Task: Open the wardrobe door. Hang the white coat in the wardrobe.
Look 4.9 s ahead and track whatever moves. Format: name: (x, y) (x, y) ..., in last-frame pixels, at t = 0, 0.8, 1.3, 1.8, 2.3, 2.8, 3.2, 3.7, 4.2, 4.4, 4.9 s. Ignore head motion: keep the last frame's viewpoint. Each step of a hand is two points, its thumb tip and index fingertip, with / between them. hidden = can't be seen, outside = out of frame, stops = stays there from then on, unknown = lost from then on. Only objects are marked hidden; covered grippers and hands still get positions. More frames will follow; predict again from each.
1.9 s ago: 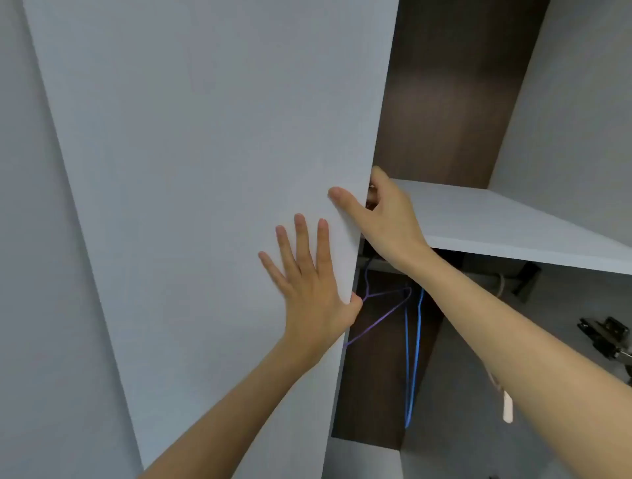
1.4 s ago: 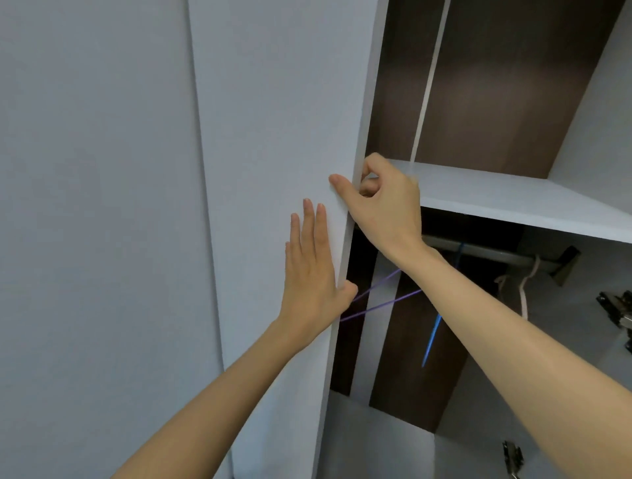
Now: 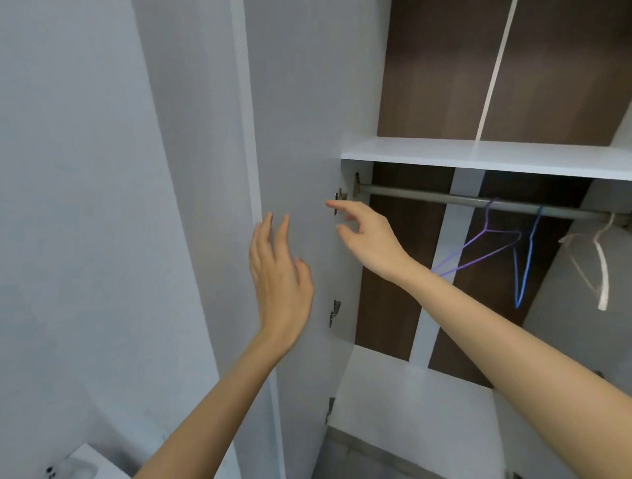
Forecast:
light grey wardrobe door: (296, 247) (296, 356) stops
left hand: (294, 257)/(283, 217) outside unknown
right hand: (340, 225)/(326, 200) outside unknown

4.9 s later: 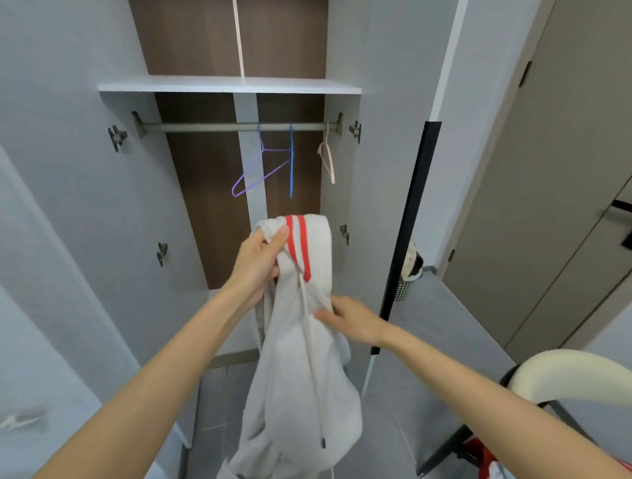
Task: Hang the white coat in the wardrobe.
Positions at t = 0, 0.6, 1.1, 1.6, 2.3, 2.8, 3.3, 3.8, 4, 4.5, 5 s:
white coat with red stripes: (296, 351) (314, 322) (281, 354) (245, 346) (232, 363) (264, 342) (318, 339) (334, 347) (323, 355) (313, 325) (299, 327)
left hand: (286, 227)/(291, 228) (285, 243)/(286, 219) (286, 251)/(276, 259) (259, 252)/(261, 254) (224, 236)/(241, 251) (198, 259)/(206, 256) (222, 337)/(208, 354) (285, 274)/(282, 269) (261, 256)/(266, 254) (250, 225)/(256, 232) (221, 219)/(232, 204)
right hand: (315, 309)/(315, 315) (285, 181)/(290, 210) (289, 301)/(302, 295) (300, 251)/(302, 267) (241, 314)/(239, 294) (277, 242)/(278, 249) (298, 224)/(293, 238) (331, 213)/(337, 223) (338, 274)/(347, 263) (364, 237)/(373, 221) (407, 247)/(401, 237)

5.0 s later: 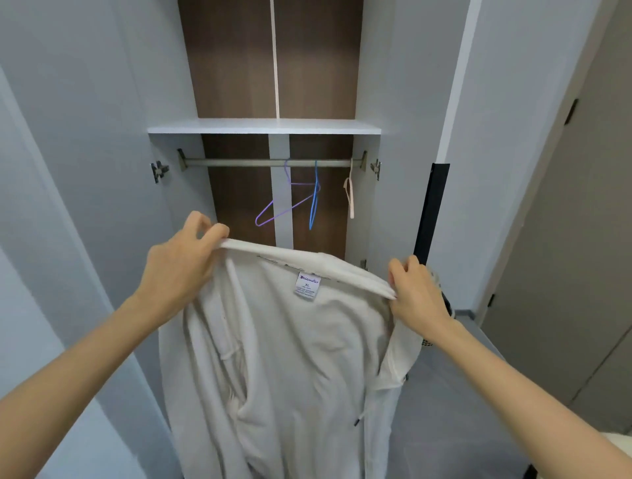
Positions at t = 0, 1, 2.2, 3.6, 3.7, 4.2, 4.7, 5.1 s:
white coat with red stripes: (291, 365) (246, 276) (223, 225) (267, 276) (272, 280) (221, 306) (153, 300) (170, 314)
purple hanger: (288, 198) (288, 198) (290, 201) (306, 254) (307, 254) (280, 243) (221, 215) (165, 237)
left hand: (211, 251)/(219, 239) (195, 204)/(188, 204) (219, 194)/(219, 190) (287, 223)/(297, 211) (286, 224)/(297, 210) (245, 225)/(243, 224) (169, 188)/(179, 185) (129, 222)/(132, 220)
right hand: (402, 292)/(395, 281) (290, 222)/(288, 225) (290, 178)/(288, 177) (309, 230)/(316, 239) (306, 226)/(314, 238) (300, 238)/(312, 263) (241, 320)/(247, 310) (292, 268)/(282, 266)

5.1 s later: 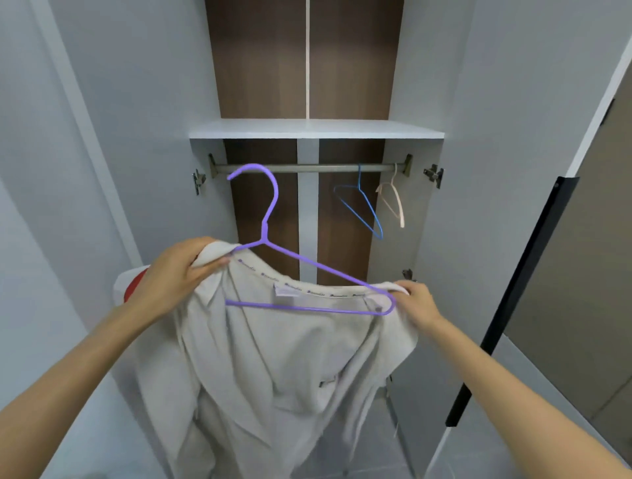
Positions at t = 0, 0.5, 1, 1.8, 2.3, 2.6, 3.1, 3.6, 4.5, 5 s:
white coat with red stripes: (276, 365) (337, 358) (372, 341) (317, 254) (310, 223) (312, 226) (313, 231) (315, 228) (309, 237) (304, 234)
purple hanger: (265, 272) (312, 273) (367, 266) (319, 214) (315, 194) (313, 203) stops
left hand: (228, 257)/(230, 255) (286, 274)/(277, 274) (350, 261)/(343, 255) (304, 201)/(302, 201) (304, 183)/(302, 186) (301, 196)/(300, 197) (301, 201)/(298, 193) (308, 226)/(292, 206) (307, 225)/(306, 227) (309, 211)/(310, 204)
right hand: (392, 297)/(383, 296) (378, 263)/(387, 259) (396, 254)/(408, 256) (337, 202)/(350, 199) (327, 183)/(328, 184) (323, 193)/(324, 195) (325, 195)/(325, 197) (337, 212)/(327, 197) (317, 233)/(320, 230) (307, 243)/(307, 244)

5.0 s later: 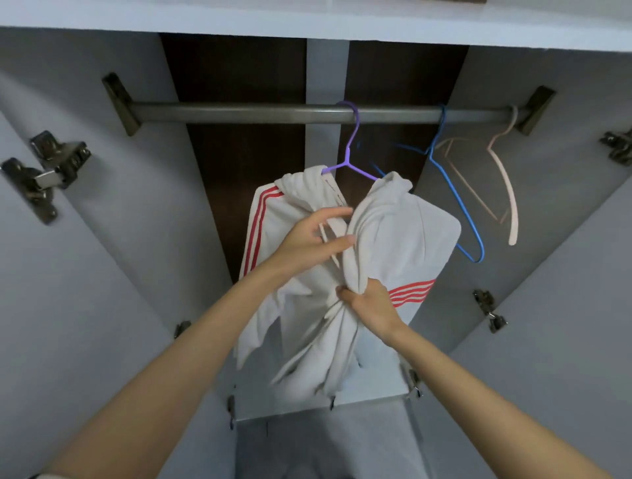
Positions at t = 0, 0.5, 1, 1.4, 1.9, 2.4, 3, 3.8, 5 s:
white coat with red stripes: (336, 277) (370, 291) (397, 320) (399, 355) (378, 380) (366, 396) (376, 439) outside outside
left hand: (352, 235)/(352, 213) (384, 359)/(369, 326) (407, 407)/(403, 387) (391, 388)/(351, 368) (376, 427)/(370, 419) (374, 458)/(374, 448) outside/(338, 425) outside outside
right hand: (341, 287)/(337, 285) (377, 256)/(369, 254) (399, 268)/(391, 268) (422, 284)/(407, 281) (391, 325)/(369, 315) outside outside outside outside

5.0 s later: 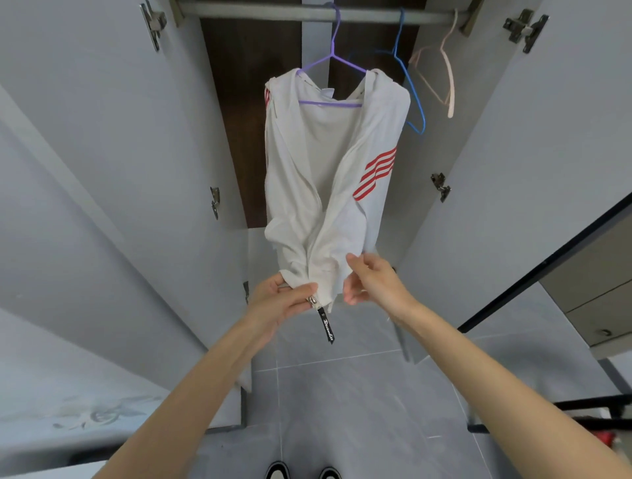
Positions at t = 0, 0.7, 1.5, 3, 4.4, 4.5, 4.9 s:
left hand: (316, 288)/(313, 278) (332, 296)/(329, 291) (321, 287)/(317, 280) (324, 287)/(317, 278) (314, 316)/(306, 304) stops
right hand: (347, 253)/(350, 271) (338, 305)/(331, 308) (330, 308)/(324, 300) (331, 306)/(330, 291) (319, 314)/(324, 313) (318, 321)/(324, 315) (328, 313)/(342, 294)

